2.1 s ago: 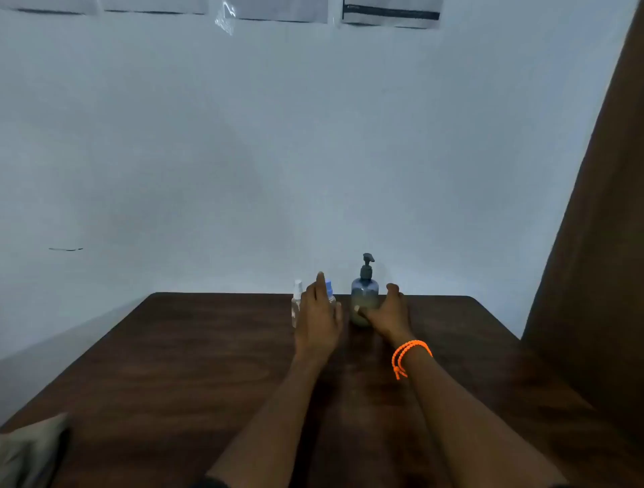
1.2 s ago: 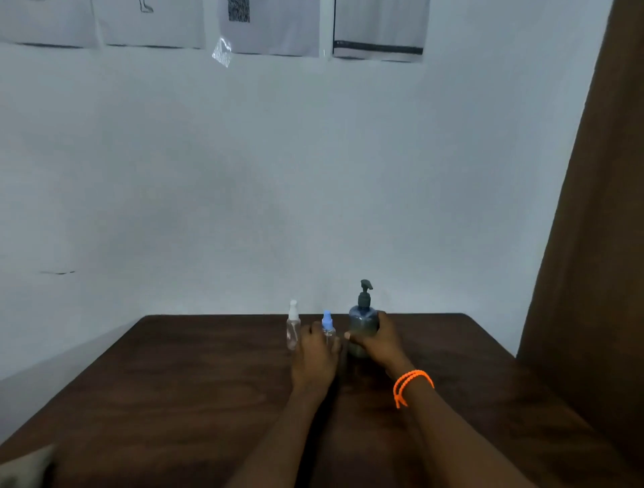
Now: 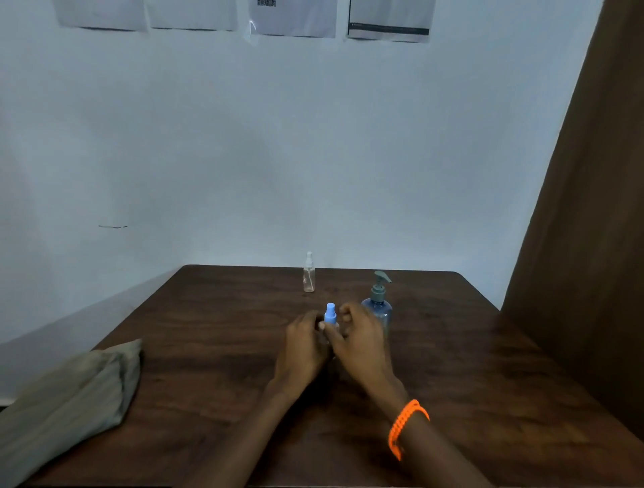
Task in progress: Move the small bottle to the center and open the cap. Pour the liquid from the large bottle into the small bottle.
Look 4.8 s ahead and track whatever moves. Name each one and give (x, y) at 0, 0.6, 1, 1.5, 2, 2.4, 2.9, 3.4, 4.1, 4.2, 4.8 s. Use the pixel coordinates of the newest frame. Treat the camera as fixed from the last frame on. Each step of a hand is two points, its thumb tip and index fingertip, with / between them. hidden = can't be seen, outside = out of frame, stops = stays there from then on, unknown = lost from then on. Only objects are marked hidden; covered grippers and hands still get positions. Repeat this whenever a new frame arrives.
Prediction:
small clear plastic bottle: (330, 340) (325, 341) (325, 340) (327, 337) (332, 334) (335, 322) (339, 308) (347, 283) (346, 280) (346, 281) (351, 282)
blue spray cap with dip tube: (330, 314) (325, 311) (326, 309) (336, 294) (441, 351) (424, 368) stops
left hand: (330, 329)/(327, 329) (331, 344)/(329, 330) (332, 345)/(331, 327) (336, 345)/(334, 324) (343, 338)/(334, 318) (344, 327)/(334, 304) (350, 314)/(339, 292) (357, 289)/(348, 265) (359, 283)/(353, 264) (361, 280)/(354, 262) (372, 295)/(357, 270)
right hand: (324, 326)/(339, 326) (318, 320)/(328, 302) (323, 320)/(323, 301) (325, 304)/(327, 287) (425, 355)/(443, 354) (400, 314)/(402, 284) (357, 296)/(363, 271) (369, 235)/(363, 254) (360, 265)/(355, 268) (359, 261)/(356, 267) (358, 266)/(354, 276)

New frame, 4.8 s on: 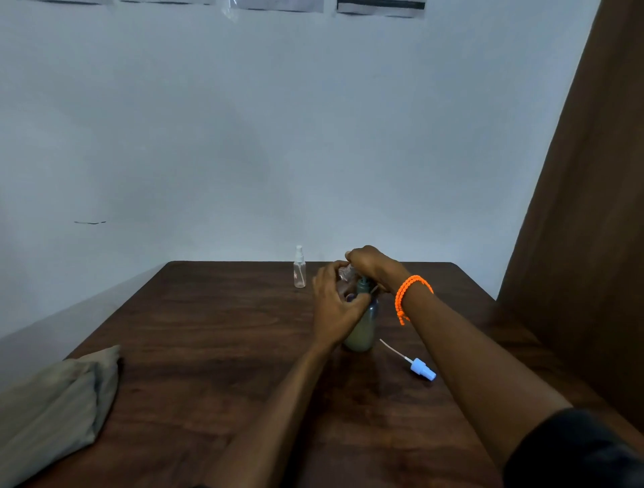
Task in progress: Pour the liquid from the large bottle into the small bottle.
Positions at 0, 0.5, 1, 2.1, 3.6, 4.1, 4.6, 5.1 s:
left hand: (366, 292)/(350, 265) (381, 297)/(347, 269) (382, 298)/(348, 270) (383, 299)/(346, 267) (383, 296)/(349, 272) (382, 318)/(351, 271) (342, 291)/(338, 273) (294, 266)/(335, 269)
right hand: (351, 261)/(347, 271) (349, 263)/(345, 275) (351, 256)/(348, 271) (348, 264)/(345, 276) (341, 249)/(343, 270) (344, 252)/(344, 277) (343, 244)/(345, 275) (345, 242)/(349, 271)

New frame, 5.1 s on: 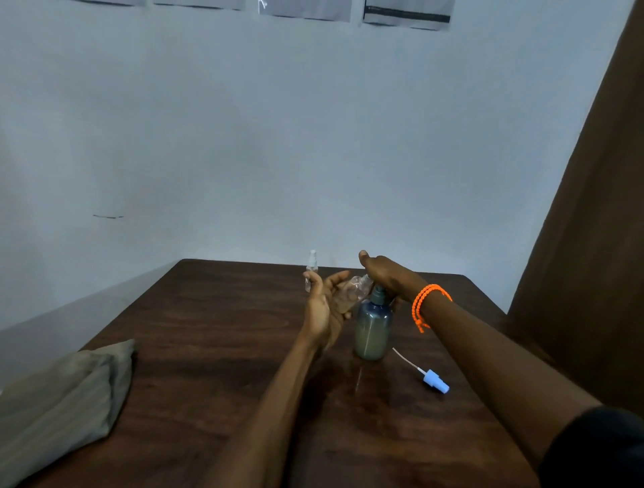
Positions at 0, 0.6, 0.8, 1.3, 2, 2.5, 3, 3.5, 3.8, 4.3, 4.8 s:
right hand: (361, 250)/(363, 279) (360, 252)/(363, 276) (360, 252)/(362, 277) (364, 246)/(363, 273) (357, 248)/(362, 275) (371, 235)/(363, 275) (376, 260)/(364, 284) (368, 268)/(359, 286) (368, 263)/(356, 285) (367, 271)/(361, 279) (365, 271)/(360, 281)

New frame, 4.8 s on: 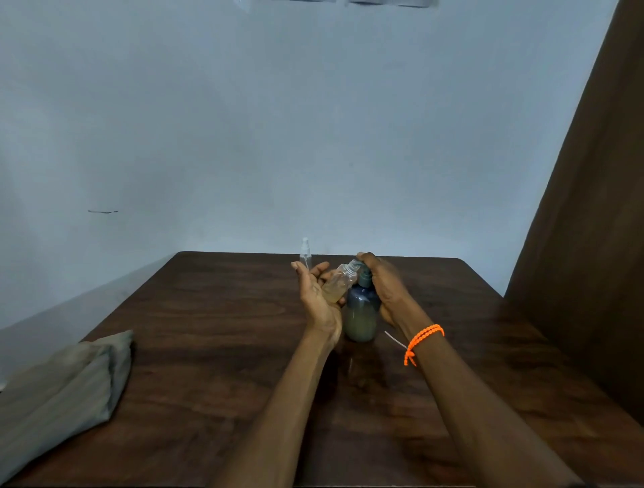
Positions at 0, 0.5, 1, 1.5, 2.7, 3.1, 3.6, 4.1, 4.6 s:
right hand: (357, 256)/(352, 266) (350, 251)/(361, 255) (356, 250)/(358, 254) (356, 255)/(356, 255) (353, 257)/(355, 261) (356, 258)/(358, 261) (356, 247)/(360, 257) (355, 245)/(360, 254) (351, 255)/(352, 261)

